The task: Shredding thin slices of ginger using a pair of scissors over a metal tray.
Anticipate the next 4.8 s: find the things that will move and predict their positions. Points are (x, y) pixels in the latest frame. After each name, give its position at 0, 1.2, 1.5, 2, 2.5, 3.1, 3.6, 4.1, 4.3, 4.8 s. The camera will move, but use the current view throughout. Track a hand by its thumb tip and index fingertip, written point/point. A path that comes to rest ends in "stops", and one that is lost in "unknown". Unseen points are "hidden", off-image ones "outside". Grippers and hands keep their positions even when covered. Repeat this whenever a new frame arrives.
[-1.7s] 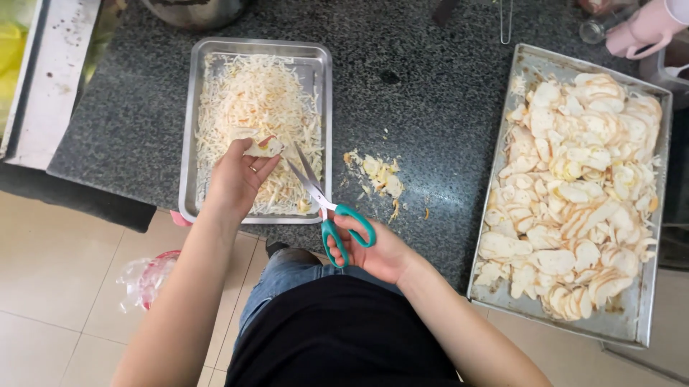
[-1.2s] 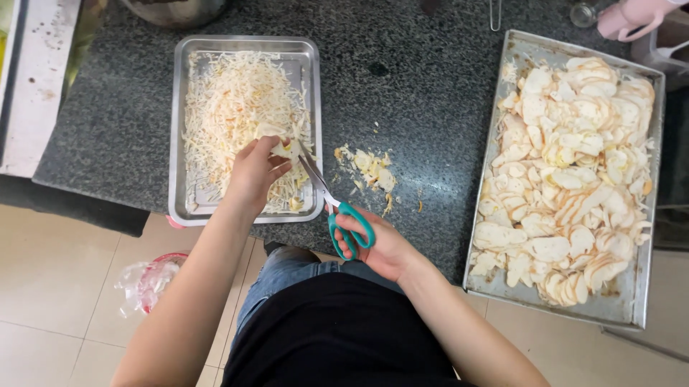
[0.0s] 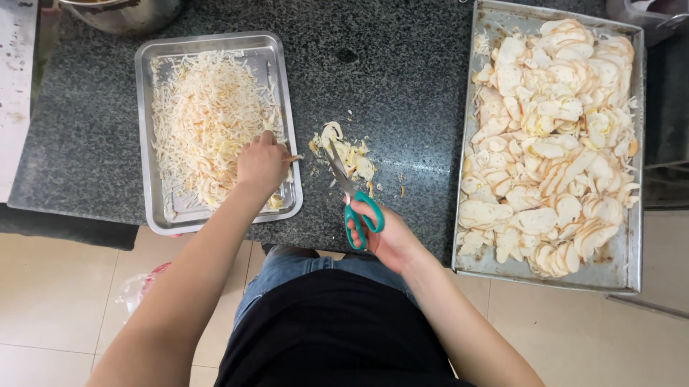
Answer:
green-handled scissors: (350, 191) (264, 198) (261, 198) (258, 199) (258, 198) (254, 197) (256, 196) (261, 196) (254, 196) (261, 198)
thin pale ginger slice: (289, 158) (212, 151) (206, 153) (209, 155) stops
left hand: (286, 162)/(282, 157) (218, 157)/(218, 159) (211, 156)/(214, 155) (204, 154)/(211, 155) (207, 157)/(210, 157) (208, 156)/(211, 156) (215, 158)/(216, 163) (212, 159)/(214, 164) (210, 159)/(213, 164) (214, 163)/(213, 167)
right hand: (352, 202)/(348, 208) (267, 226)/(266, 196) (273, 225)/(266, 194) (262, 224)/(262, 197) (269, 227)/(264, 196) (266, 226)/(261, 193) (267, 224)/(262, 191) (275, 223)/(265, 193) (264, 226)/(259, 193) (276, 222)/(263, 195)

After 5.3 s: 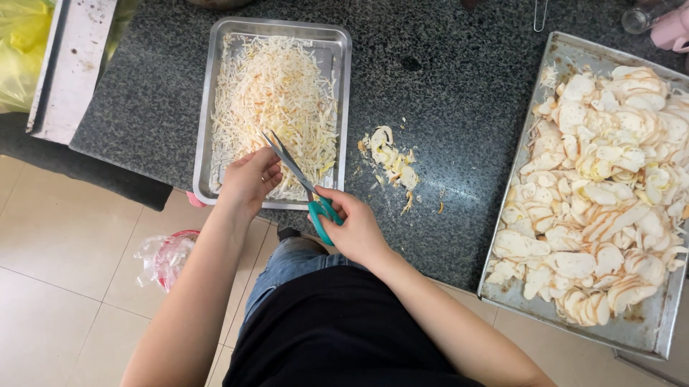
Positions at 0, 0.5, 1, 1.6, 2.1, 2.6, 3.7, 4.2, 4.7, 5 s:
green-handled scissors: (312, 192) (324, 192) (429, 183) (461, 210) (420, 185) (351, 204) (404, 211) (390, 200) (347, 193) (337, 193)
curved pale ginger slice: (381, 139) (381, 139) (381, 139) (386, 153) (370, 139) (305, 137) (379, 137) (351, 129) (296, 128) (293, 131)
left hand: (278, 149)/(275, 154) (272, 150)/(258, 147) (361, 150)/(358, 149) (383, 143)/(387, 140) (366, 136)/(358, 131) (286, 136)/(286, 124) (375, 145)/(370, 128) (347, 133)/(341, 122) (303, 136)/(291, 134) (304, 140)/(290, 134)
right hand: (317, 221)/(315, 190) (320, 210)/(328, 188) (426, 182)/(418, 184) (455, 211)/(450, 211) (416, 195)/(409, 188) (356, 221)/(350, 206) (403, 227)/(399, 214) (388, 217)/(386, 202) (344, 210)/(344, 193) (332, 212)/(335, 192)

